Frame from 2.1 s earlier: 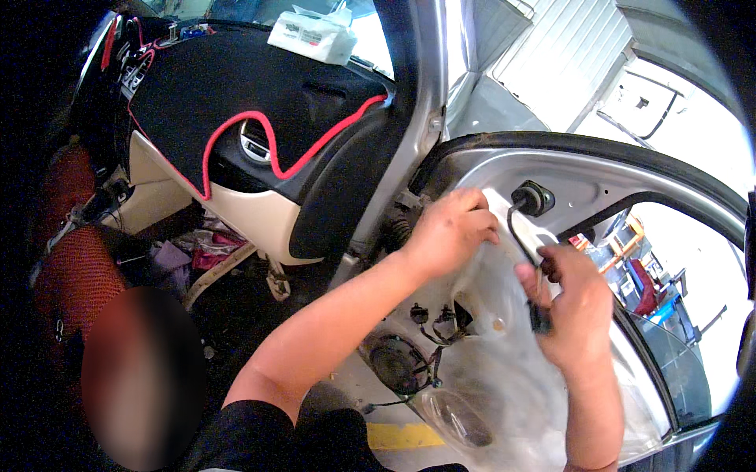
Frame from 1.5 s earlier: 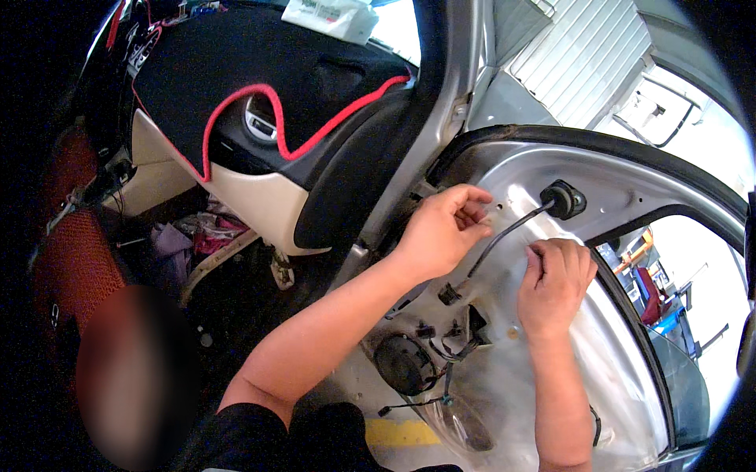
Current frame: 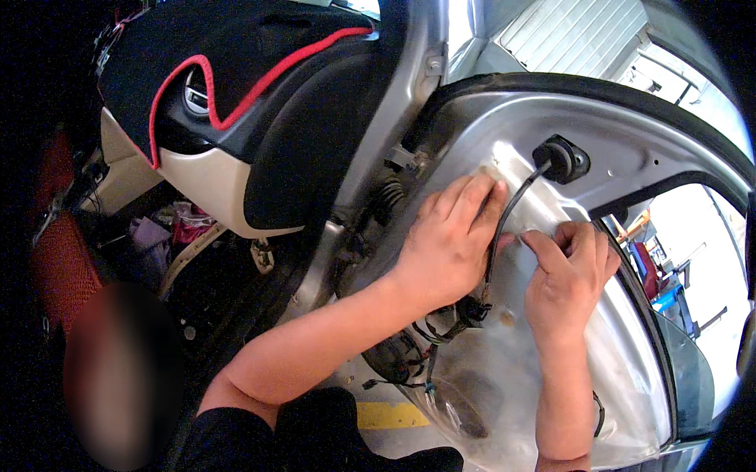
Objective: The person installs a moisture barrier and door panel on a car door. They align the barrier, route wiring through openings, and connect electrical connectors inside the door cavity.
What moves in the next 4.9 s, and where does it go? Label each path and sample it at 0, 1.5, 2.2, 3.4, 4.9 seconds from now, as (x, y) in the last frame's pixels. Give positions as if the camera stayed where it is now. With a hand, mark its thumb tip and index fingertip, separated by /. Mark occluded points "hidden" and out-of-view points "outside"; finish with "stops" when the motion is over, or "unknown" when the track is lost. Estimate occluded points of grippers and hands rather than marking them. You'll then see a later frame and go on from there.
translucent plastic moisture barrier: (510, 354) (507, 351) (508, 349) (543, 341) (574, 382)
left hand: (496, 237)/(505, 184) (474, 162)/(469, 156) (478, 163)/(467, 155) (508, 221)/(480, 185) (528, 266)/(465, 166)
right hand: (544, 252)/(533, 237) (543, 236)/(546, 232) (546, 239)/(550, 233) (580, 306)/(594, 316) (632, 366)/(641, 376)

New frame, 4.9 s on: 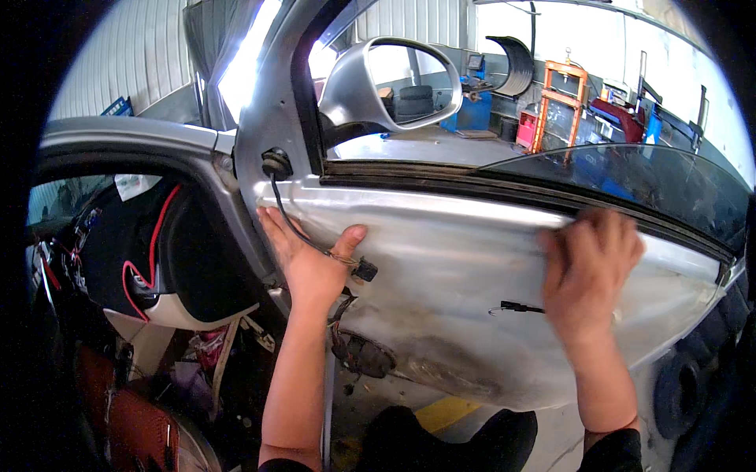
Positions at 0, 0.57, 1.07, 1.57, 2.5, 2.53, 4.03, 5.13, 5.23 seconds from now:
translucent plastic moisture barrier: (467, 301) (454, 296) (503, 314) (561, 318) (622, 340) (621, 333) (608, 330) (661, 330) (662, 330)
left hand: (362, 231)/(265, 209) (363, 228)/(266, 210) (364, 230)/(260, 213) (323, 221)/(252, 208) (222, 241)/(206, 218) (241, 248)/(226, 221) (579, 332)/(610, 287) (622, 260)/(629, 255) (626, 264)/(634, 256)
right hand: (543, 238)/(566, 241) (501, 253)/(529, 251) (416, 307)/(425, 257) (463, 339)/(485, 259) (632, 291)/(643, 274) (634, 293)/(645, 278) (651, 270)/(662, 271) (711, 276)/(713, 284) (710, 274)/(713, 282)

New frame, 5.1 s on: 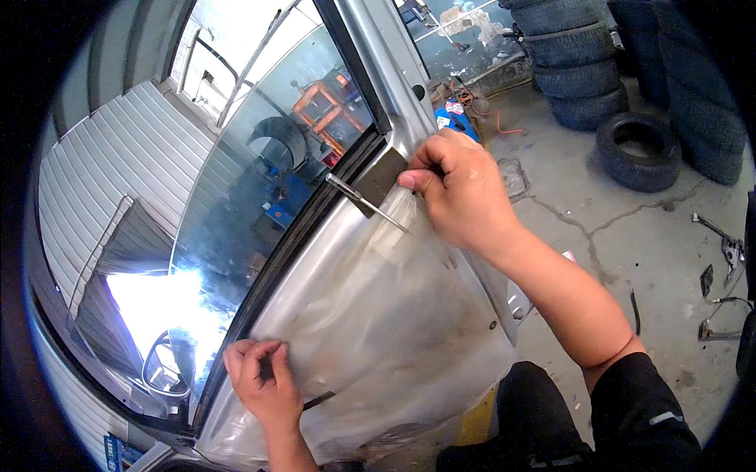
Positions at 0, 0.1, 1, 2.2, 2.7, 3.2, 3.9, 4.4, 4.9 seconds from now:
translucent plastic moisture barrier: (384, 336) (383, 336) (341, 363) (348, 357) (350, 356) (332, 375) (366, 361) (367, 338) (337, 335)
left hand: (282, 350)/(275, 348) (285, 350)/(276, 345) (414, 317)/(374, 256) (417, 321)/(377, 258) (425, 299)/(391, 232) (398, 356)/(343, 309) (355, 449)/(308, 421) (456, 445)/(443, 416) (462, 446)/(451, 419)
right hand: (407, 178)/(423, 173) (404, 176)/(421, 172) (436, 234)/(434, 196) (426, 187)/(437, 188) (434, 204)/(438, 182) (429, 239)/(421, 184) (507, 294)/(500, 270) (503, 338)/(511, 335) (479, 320)/(482, 320)

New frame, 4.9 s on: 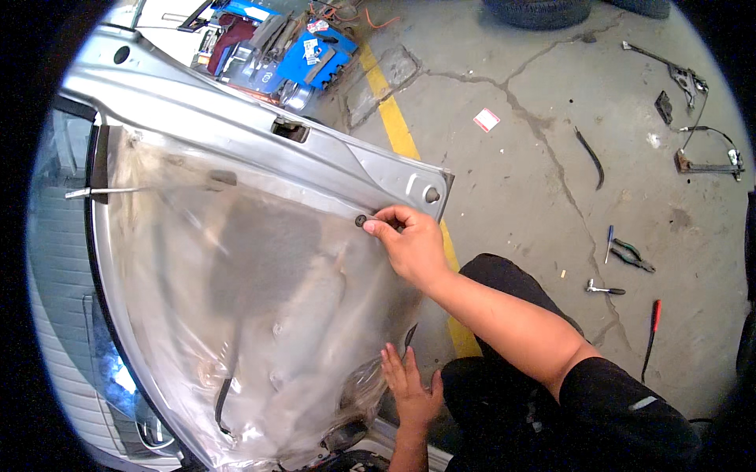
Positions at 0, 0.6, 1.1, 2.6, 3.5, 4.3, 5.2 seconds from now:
translucent plastic moisture barrier: (260, 307) (250, 308) (254, 311) (280, 318) (277, 358) (277, 358) (265, 368)
left hand: (438, 373)/(409, 348) (391, 290)/(376, 239) (406, 261)/(399, 225) (359, 344)/(316, 332) (444, 422)/(405, 414) (354, 448)/(339, 456) (311, 443)/(300, 457)
right hand: (367, 226)/(376, 223) (371, 219)/(388, 217) (300, 269)/(271, 195) (362, 332)/(316, 308) (401, 250)/(401, 199) (503, 341)/(478, 323) (478, 383)/(453, 366)

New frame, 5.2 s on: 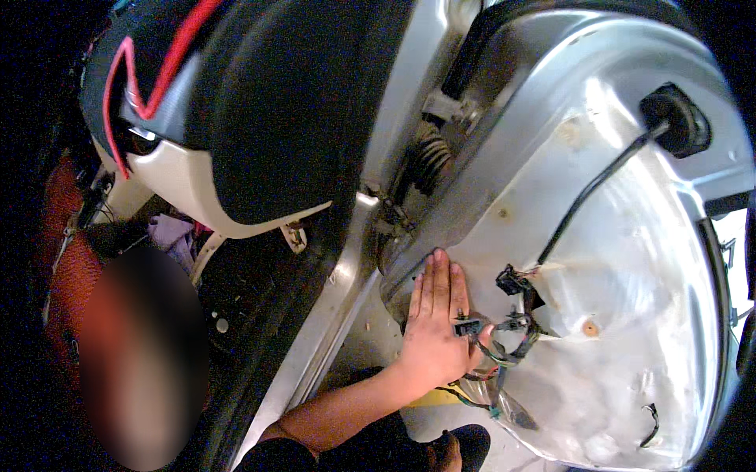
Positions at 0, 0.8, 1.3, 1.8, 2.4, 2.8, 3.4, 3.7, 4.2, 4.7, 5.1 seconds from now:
translucent plastic moisture barrier: (591, 319) (597, 346) (602, 333) (604, 317) (643, 310) (646, 314) (650, 340) (645, 346) (634, 360) stops
left hand: (485, 329)/(451, 265) (512, 263)/(482, 183) (415, 236)/(401, 205) (494, 237)/(472, 215) (498, 226)/(490, 227) (499, 216)/(489, 220) (575, 285)/(549, 206) (574, 280)/(550, 202) (562, 287)/(541, 207) (565, 294)/(540, 211) (545, 305)/(503, 234)
right hand: (424, 453)/(445, 434) outside/(471, 471) outside (652, 386)/(661, 374) (545, 206)/(539, 177) (540, 173)/(554, 157) (541, 158)/(544, 130) (579, 235)/(589, 212) (580, 248)/(591, 215) (574, 247)/(580, 195) (540, 279)/(539, 222)

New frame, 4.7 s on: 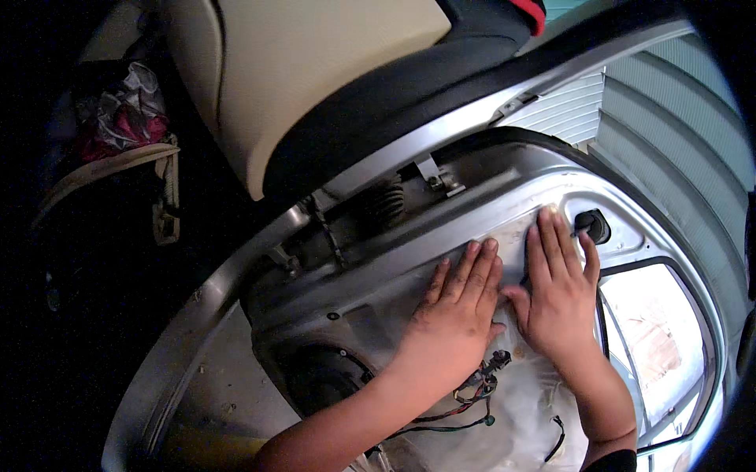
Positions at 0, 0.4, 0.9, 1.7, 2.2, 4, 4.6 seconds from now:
translucent plastic moisture barrier: (514, 395) (509, 399) (501, 410) (460, 413) (448, 398) (444, 406) (451, 404)
left hand: (495, 329)/(493, 264) (471, 341)/(450, 278) (450, 345)/(414, 290) (416, 346)/(365, 309) (408, 347)/(355, 312) (299, 357)/(280, 339) (273, 357)/(263, 343)
right hand: (506, 293)/(523, 257) (476, 317)/(489, 272) (451, 329)/(458, 274) (468, 337)/(458, 304) (449, 468)/(442, 460) outside outside

